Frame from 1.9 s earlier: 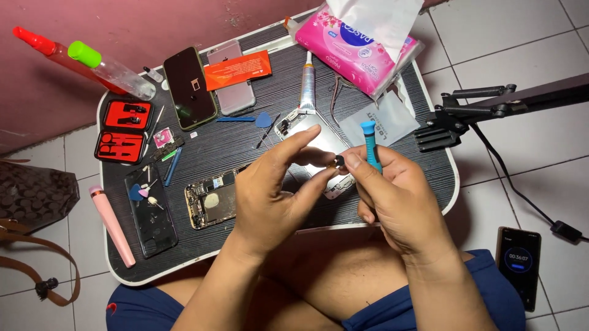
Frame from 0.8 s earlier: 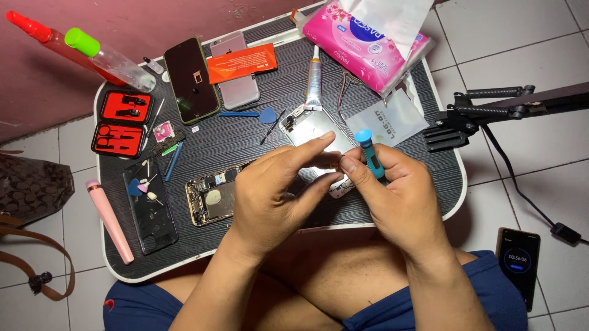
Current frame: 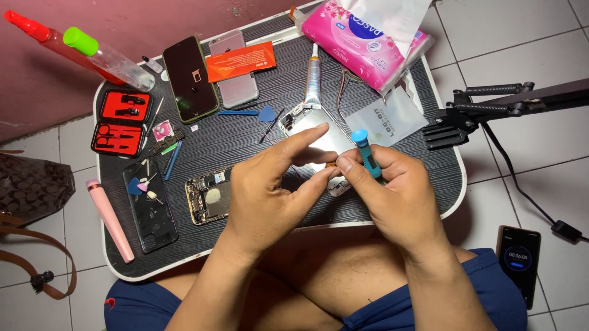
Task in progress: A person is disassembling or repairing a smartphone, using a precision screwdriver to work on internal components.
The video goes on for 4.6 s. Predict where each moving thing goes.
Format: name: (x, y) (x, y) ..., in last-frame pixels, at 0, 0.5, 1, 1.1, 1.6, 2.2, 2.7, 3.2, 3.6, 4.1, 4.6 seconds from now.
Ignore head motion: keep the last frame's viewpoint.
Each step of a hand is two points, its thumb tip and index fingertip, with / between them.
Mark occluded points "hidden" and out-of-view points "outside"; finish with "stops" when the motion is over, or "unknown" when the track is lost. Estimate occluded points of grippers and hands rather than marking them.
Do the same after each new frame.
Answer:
blue precision screwdriver: (369, 161) (368, 161) (384, 150) (384, 148) (384, 149) (376, 157) (367, 165) (428, 149) (444, 138) (439, 123) (408, 124)
small black phone component with orange flex connector: (332, 164) (338, 161) (351, 149) (351, 148) (353, 149) (344, 151) (342, 164) (338, 158) stops
left hand: (331, 175)/(322, 128) (324, 164)/(320, 136) (315, 152)/(317, 128) (313, 153)/(319, 129) (317, 161)/(317, 145) (334, 165)/(332, 156) (320, 173)/(319, 168) (289, 164)/(290, 146) (312, 181)/(308, 160) (316, 177)/(305, 145) (313, 182)/(312, 149)
right hand: (344, 167)/(334, 165) (346, 163)/(341, 168) (364, 151)/(354, 152) (365, 151)/(355, 152) (366, 151)/(356, 153) (356, 159)/(350, 152) (356, 164)/(362, 164) (434, 131)/(393, 139) (402, 143)/(419, 106) (403, 141)/(451, 86) (386, 147)/(456, 82)

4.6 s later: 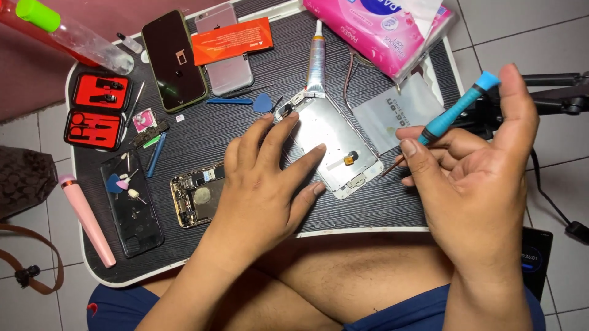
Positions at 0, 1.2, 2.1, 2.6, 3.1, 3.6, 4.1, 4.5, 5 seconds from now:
blue precision screwdriver: (442, 123) (446, 127) (400, 201) (394, 201) (399, 174) (372, 161) (295, 148) stops
open gold phone chassis with exposed internals: (215, 192) (215, 192) (215, 192) (215, 192) (215, 192) (230, 191) (233, 191) (236, 186) (247, 183)
left hand: (320, 185)/(320, 146) (318, 176)/(314, 140) (282, 206)/(268, 206) (283, 205)/(268, 209) (278, 206)/(267, 205) (241, 229)/(234, 166) (253, 219)/(250, 175) (255, 214)/(256, 170) (263, 212)/(262, 166)
right hand: (412, 149)/(510, 75) (416, 147)/(506, 80) (364, 190)/(451, 215) (355, 194)/(441, 202) (356, 184)/(474, 148) (340, 171)/(431, 137) (289, 161)/(298, 131) (290, 159)/(296, 132) (289, 161)/(293, 136)

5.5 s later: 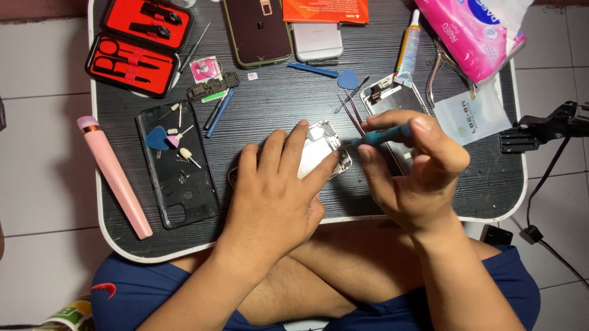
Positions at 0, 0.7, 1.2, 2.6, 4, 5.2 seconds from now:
blue precision screwdriver: (380, 137) (347, 140) (351, 138) hidden (410, 129) (383, 140)
open gold phone chassis with exposed internals: (305, 158) (304, 153) (307, 153) (309, 153) (290, 168) (294, 147)
left hand: (316, 199)/(331, 148) (315, 198)/(330, 146) (318, 195)/(332, 144) (318, 197)/(335, 145) (294, 197)/(281, 130) (300, 185)/(294, 184)
right hand: (361, 148)/(418, 131) (366, 126)/(409, 134) (354, 135)/(408, 131) (360, 139)/(401, 126) (394, 143)/(472, 101) (373, 156)/(446, 105)

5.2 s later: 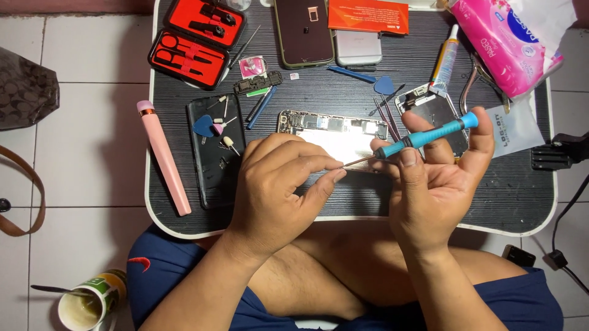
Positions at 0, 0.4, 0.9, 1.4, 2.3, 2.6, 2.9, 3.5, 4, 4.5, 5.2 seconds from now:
blue precision screwdriver: (416, 141) (416, 146) (416, 146) (426, 140) (328, 108) (334, 106) (346, 103) (413, 97) (424, 108) (406, 101) (430, 106)
open gold phone chassis with exposed internals: (332, 141) (332, 141) (332, 141) (332, 141) (317, 140) (319, 139) (324, 139) (334, 151) (338, 161) (338, 163) (339, 158)
left hand: (340, 174)/(336, 171) (338, 173)/(336, 172) (345, 181)/(338, 158) (276, 184)/(259, 151) (298, 215)/(279, 156) (313, 215)/(284, 156) (315, 215)/(285, 157) (316, 208)/(285, 156) (337, 206)/(311, 145) (356, 205)/(327, 139) (362, 208)/(346, 142)
right hand: (406, 154)/(479, 112) (406, 158)/(487, 122) (404, 158)/(487, 123) (417, 148)/(496, 123) (320, 129)/(354, 83) (328, 124)/(363, 78) (335, 119)/(381, 79) (399, 111)/(465, 61) (406, 120)/(483, 81) (386, 122)/(455, 73) (406, 128)/(479, 81)

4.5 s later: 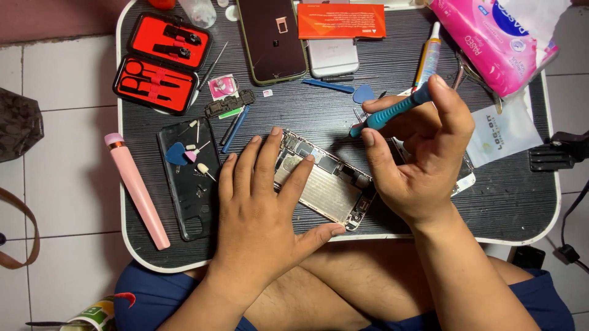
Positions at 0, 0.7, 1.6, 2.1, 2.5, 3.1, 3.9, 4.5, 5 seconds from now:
blue precision screwdriver: (387, 115) (412, 119) (387, 129) (374, 136) (364, 142) (349, 150) (351, 153) (348, 150) (557, 128)
open gold phone chassis with exposed internals: (323, 180) (324, 175) (322, 174) (321, 173) (312, 170) (312, 170) (310, 173) (312, 172) (308, 164)
left hand: (344, 225)/(309, 157) (351, 227)/(329, 159) (362, 240)/(343, 163) (354, 241)/(340, 160) (347, 238)/(334, 160) (347, 240)/(335, 159) (320, 209)/(336, 159) (341, 237)/(339, 160) (363, 240)/(328, 152)
right hand: (369, 135)/(434, 86) (391, 141)/(463, 92) (370, 148)/(422, 107) (353, 146)/(401, 143) (373, 163)/(379, 160) (385, 150)/(380, 132) (357, 156)/(403, 145) (360, 151)/(381, 124) (551, 145)/(562, 118)

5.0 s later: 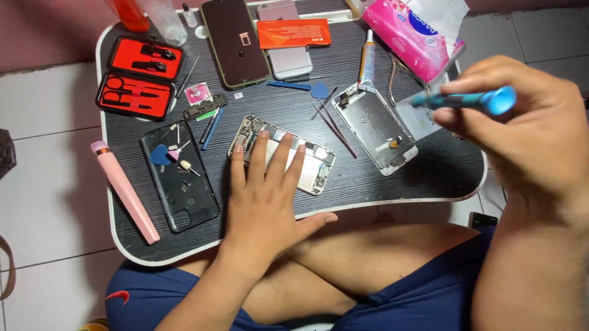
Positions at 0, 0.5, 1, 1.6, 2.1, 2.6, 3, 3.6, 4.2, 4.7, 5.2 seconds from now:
blue precision screwdriver: (456, 101) (473, 120) (470, 122) (462, 118) (465, 117) (478, 119) (495, 154) (487, 155) (470, 150) (446, 140) (364, 135)
open gold phone chassis with exposed internals: (283, 155) (308, 153) (331, 152) (306, 160) (306, 160) (306, 160) (306, 160) (306, 160) (306, 160) (306, 160) (275, 163)
left hand: (337, 216)/(298, 145) (332, 192)/(331, 147) (338, 184)/(326, 126) (371, 175)/(362, 133) (371, 173)/(368, 121) (391, 142)/(386, 132) (404, 163)/(401, 160) (397, 163)/(394, 161) (396, 163)/(393, 159) (320, 186)/(314, 135) (293, 188)/(288, 153)
right hand: (455, 114)/(456, 93) (455, 136)/(489, 95) (450, 144)/(516, 91) (447, 134)/(510, 88) (447, 133)/(514, 86) (461, 128)/(544, 100) (442, 160)/(577, 138) (436, 162)/(569, 144) (430, 162)/(543, 132) (417, 149)/(513, 119) (346, 151)/(393, 114)

